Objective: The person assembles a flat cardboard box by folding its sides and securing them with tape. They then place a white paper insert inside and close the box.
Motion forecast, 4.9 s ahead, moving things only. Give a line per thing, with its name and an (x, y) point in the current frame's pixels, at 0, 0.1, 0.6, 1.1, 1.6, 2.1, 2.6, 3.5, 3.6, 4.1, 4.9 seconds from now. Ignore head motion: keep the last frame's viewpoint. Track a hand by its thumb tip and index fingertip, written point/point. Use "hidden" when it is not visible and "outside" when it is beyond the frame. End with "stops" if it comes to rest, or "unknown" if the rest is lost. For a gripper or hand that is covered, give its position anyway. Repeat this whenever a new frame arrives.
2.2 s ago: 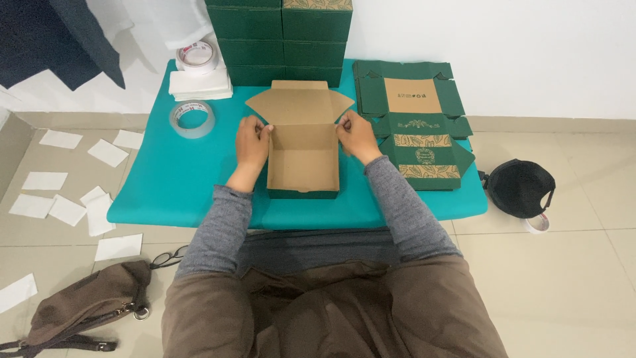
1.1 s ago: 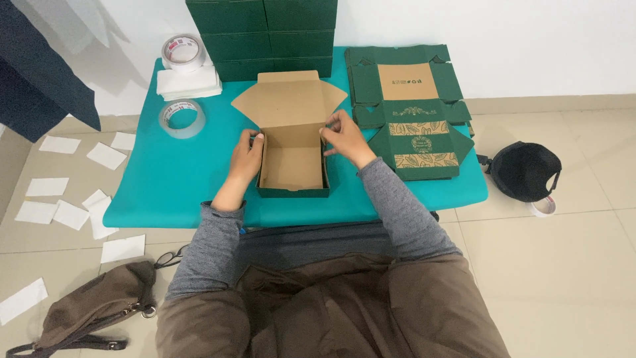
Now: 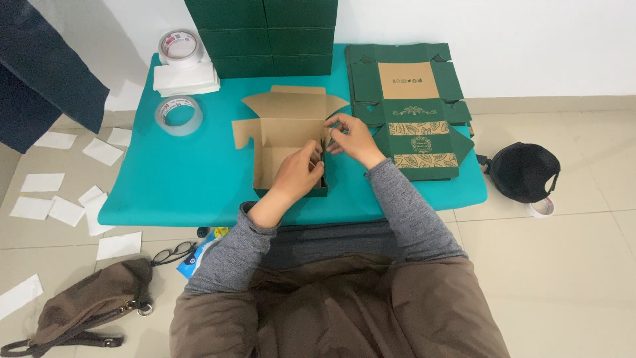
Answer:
left hand: (321, 164)/(321, 153) (320, 163)/(321, 153) (327, 167)/(321, 154) (324, 161)/(319, 150) (330, 165)/(319, 145) (321, 165)/(319, 146) (327, 167)/(321, 146) (325, 163)/(318, 143) (327, 163)/(320, 143) (210, 131)/(207, 128) (261, 145)/(265, 138)
right hand: (331, 131)/(324, 124) (330, 131)/(323, 124) (323, 138)/(321, 134) (326, 143)/(324, 141) (325, 147)/(324, 144) (329, 143)/(325, 142) (321, 146)/(319, 145) (334, 166)/(323, 148) (331, 169)/(320, 151) (322, 184)/(314, 164) (282, 197)/(265, 178)

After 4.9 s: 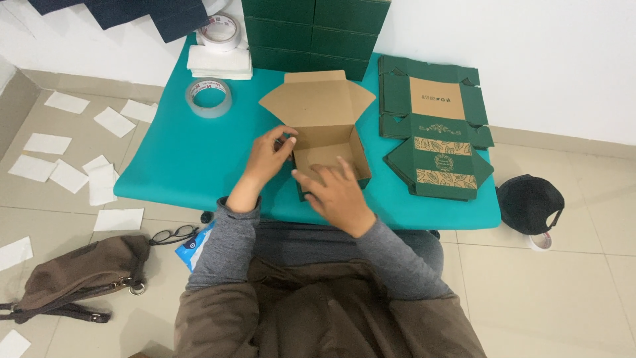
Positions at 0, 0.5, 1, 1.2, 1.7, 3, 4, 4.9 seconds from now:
left hand: (292, 139)/(296, 133) (314, 168)/(316, 159) (317, 152)/(312, 152) (321, 154)/(315, 154) (322, 156)/(318, 156) (313, 156)/(321, 157) (321, 155)/(323, 159) (323, 154)/(322, 161)
right hand: (307, 194)/(295, 172) (340, 183)/(332, 181) (348, 177)/(342, 170) (347, 176)/(341, 171) (342, 177)/(344, 165) (343, 172)/(340, 171) (344, 172)/(343, 169) (330, 166)/(334, 160)

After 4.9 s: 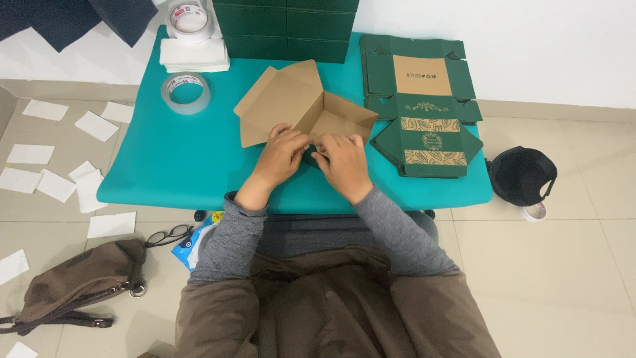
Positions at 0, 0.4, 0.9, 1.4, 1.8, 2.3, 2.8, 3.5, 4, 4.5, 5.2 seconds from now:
green cardboard box with brown interior: (315, 119) (318, 118) (315, 115) (320, 122) (318, 122) (329, 131) (321, 153) (321, 150) stops
left hand: (307, 143)/(307, 150) (307, 156)/(314, 147) (311, 169)/(300, 155) (321, 173)/(289, 139) (321, 173)/(295, 144) (288, 159)/(285, 148) (268, 147)/(270, 144) (267, 145)/(270, 144) (271, 146)/(273, 143) (275, 138)/(276, 144) (264, 132)/(263, 139)
right hand: (315, 155)/(318, 148) (319, 152)/(321, 154) (315, 143)/(316, 145) (296, 139)/(290, 133) (305, 135)/(298, 129) (296, 127)/(290, 124) (293, 125)/(292, 127) (289, 122)/(288, 124) (293, 119)/(292, 119) (296, 124)/(293, 126) (293, 115)/(292, 119)

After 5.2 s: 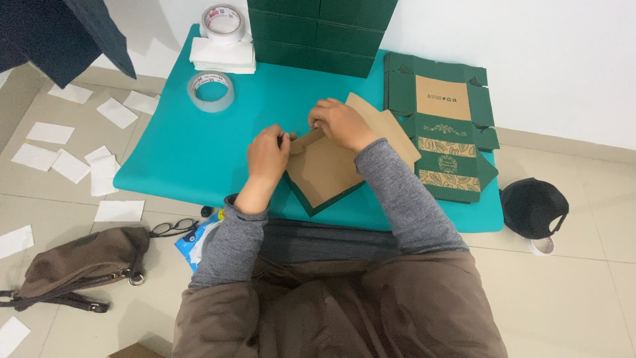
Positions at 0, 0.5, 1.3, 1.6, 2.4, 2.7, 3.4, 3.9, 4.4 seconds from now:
green cardboard box with brown interior: (340, 158) (339, 157) (337, 123) (338, 129) (354, 140) (355, 142) (356, 145) (349, 130) (357, 133)
left hand: (285, 137)/(283, 143) (291, 137)/(289, 143) (301, 143)/(296, 144) (304, 154)/(302, 149) (332, 163)/(321, 162) (383, 116)/(402, 97) (384, 78)/(389, 79) (257, 69)/(254, 58) (326, 106)/(330, 104)
right hand: (316, 123)/(315, 126) (305, 134)/(304, 137) (299, 127)/(296, 131) (365, 113)/(360, 100) (388, 124)/(393, 122) (381, 129)/(393, 125) (379, 128)/(385, 125) (380, 126)/(387, 124) (381, 123)/(389, 119)

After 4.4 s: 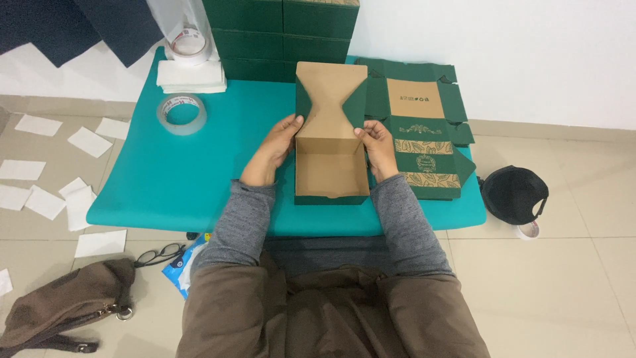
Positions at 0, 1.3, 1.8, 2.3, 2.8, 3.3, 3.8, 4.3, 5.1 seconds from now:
left hand: (297, 119)/(301, 116) (298, 106)/(295, 78) (295, 84)/(305, 75) (325, 86)/(326, 84) (305, 83)/(307, 76) (267, 67)/(282, 70) (203, 83)/(202, 77) (200, 81)/(200, 80) (156, 69)/(154, 67)
right hand: (353, 130)/(360, 125) (392, 75)/(385, 58) (352, 84)/(347, 75) (328, 90)/(331, 89) (358, 88)/(361, 91) (373, 78)/(367, 76) (380, 113)/(372, 104) (383, 117)/(373, 111) (382, 118)/(374, 111)

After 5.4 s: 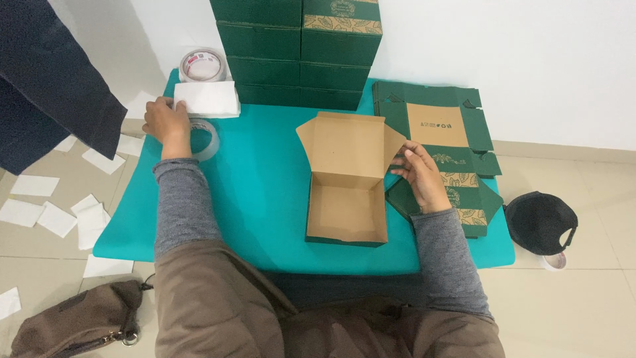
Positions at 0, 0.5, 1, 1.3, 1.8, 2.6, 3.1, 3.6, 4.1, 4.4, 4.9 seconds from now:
green cardboard box with brown interior: (348, 181) (348, 181) (347, 189) (347, 189) (347, 189) (347, 189) (348, 191) (346, 213) stops
white folded paper insert: (206, 97) (203, 93) (334, 185) (350, 206) (338, 217) (348, 233) (348, 233) (348, 233) (348, 233) (348, 233) hidden
left hand: (180, 104)/(170, 103) (170, 84)/(164, 82) (315, 183)/(306, 164) (314, 193)/(306, 175) (304, 210)/(306, 196) (316, 178)/(312, 166) (302, 142)/(307, 130) (296, 225)/(306, 193) (306, 215)/(307, 187) (309, 219)/(307, 190) (302, 226)/(307, 193)
right hand: (406, 151)/(397, 142) (406, 152)/(399, 144) (357, 214)/(380, 159) (361, 195)/(348, 175) (349, 200)/(348, 185) (382, 182)/(383, 170) (394, 163)/(399, 147) (391, 229)/(385, 200) (386, 223)/(386, 192) (387, 229)/(386, 196) (385, 236)/(384, 201)

